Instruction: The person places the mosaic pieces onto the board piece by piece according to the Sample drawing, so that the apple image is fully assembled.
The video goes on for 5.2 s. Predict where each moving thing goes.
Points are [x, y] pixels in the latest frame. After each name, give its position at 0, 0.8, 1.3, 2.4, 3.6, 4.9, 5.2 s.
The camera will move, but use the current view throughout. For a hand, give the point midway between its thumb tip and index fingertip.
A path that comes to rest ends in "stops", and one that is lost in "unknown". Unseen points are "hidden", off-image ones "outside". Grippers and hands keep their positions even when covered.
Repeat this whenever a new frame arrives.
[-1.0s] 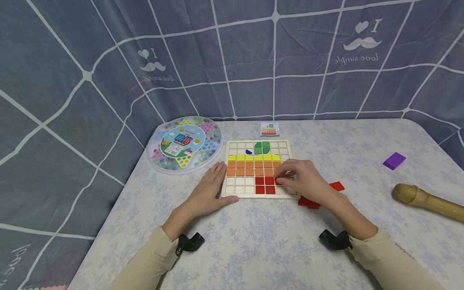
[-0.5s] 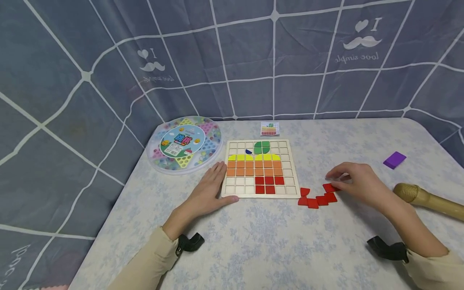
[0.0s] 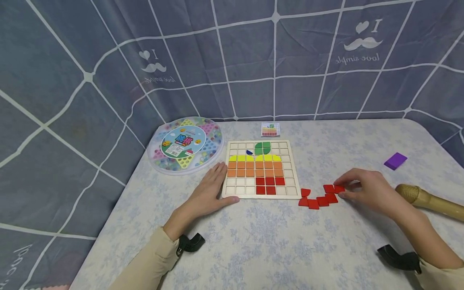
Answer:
red square tile: [339, 188] [315, 183] [271, 185] [250, 190] stops
red quarter-circle tile: [305, 193] [305, 193] [305, 193] [305, 193] hidden [304, 192] [290, 189]
right hand: [335, 191] [311, 186] [267, 186] [247, 190] [287, 186] [300, 192] [287, 189]

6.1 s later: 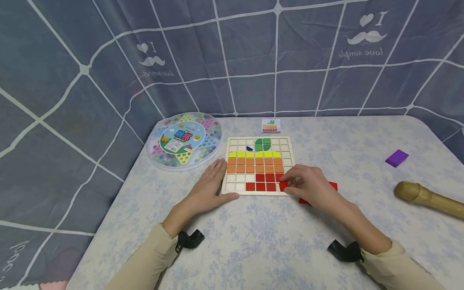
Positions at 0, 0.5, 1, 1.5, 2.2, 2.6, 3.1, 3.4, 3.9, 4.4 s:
red square tile: [333, 186] [333, 186] [333, 186] [332, 183] [332, 182] [331, 179] [289, 176] [260, 176] [250, 179] [250, 178]
right hand: [281, 188] [284, 184] [321, 179] [329, 183] [330, 185] [328, 182] [286, 179] [257, 179] [246, 179] [267, 176]

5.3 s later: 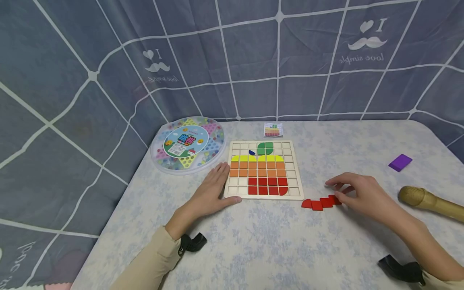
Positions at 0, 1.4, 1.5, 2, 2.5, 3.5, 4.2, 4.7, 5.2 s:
red square tile: [336, 199] [283, 185] [276, 183] [244, 181] [241, 183] [246, 180] stops
red square tile: [326, 202] [326, 202] [326, 202] [326, 202] [326, 202] [326, 202] [324, 201] [323, 194] [303, 187]
right hand: [329, 191] [280, 185] [271, 184] [242, 183] [241, 186] [290, 187] [320, 202] [319, 197] [299, 189]

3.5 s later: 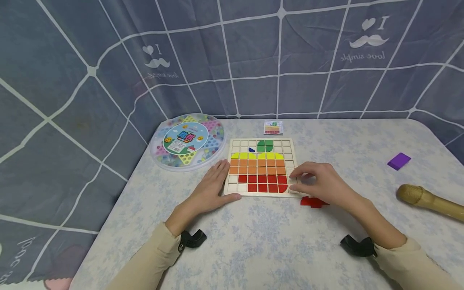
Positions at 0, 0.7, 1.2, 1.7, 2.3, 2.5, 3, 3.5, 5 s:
wooden grid mosaic board: [262, 167] [262, 167] [262, 167] [262, 167] [262, 167] [262, 167] [268, 164] hidden [278, 162]
red square tile: [323, 201] [323, 199] [322, 192] [303, 185] [255, 183] [247, 185] [249, 183] [256, 183] [259, 183]
right hand: [289, 185] [319, 200] [318, 195] [298, 187] [251, 186] [244, 186] [245, 185] [252, 187] [309, 203]

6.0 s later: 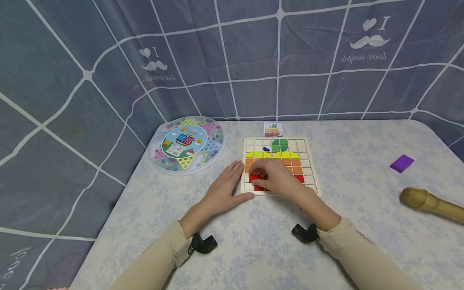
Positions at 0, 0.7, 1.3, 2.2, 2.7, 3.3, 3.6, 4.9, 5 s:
red quarter-circle tile: [305, 206] [305, 206] [305, 206] [307, 203] [304, 204] [277, 192] [253, 185] stops
right hand: [248, 180] [247, 180] [268, 187] [299, 206] [301, 209] [274, 195] [250, 183] [261, 166] [261, 167]

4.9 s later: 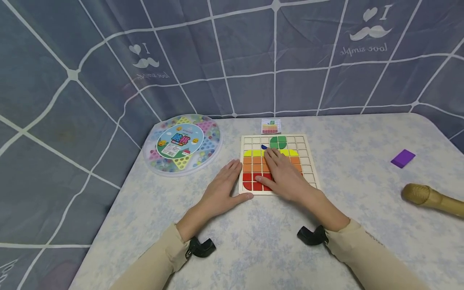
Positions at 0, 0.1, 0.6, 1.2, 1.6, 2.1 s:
right hand: [259, 165] [259, 166] [258, 176] [281, 153] [276, 156] [272, 150]

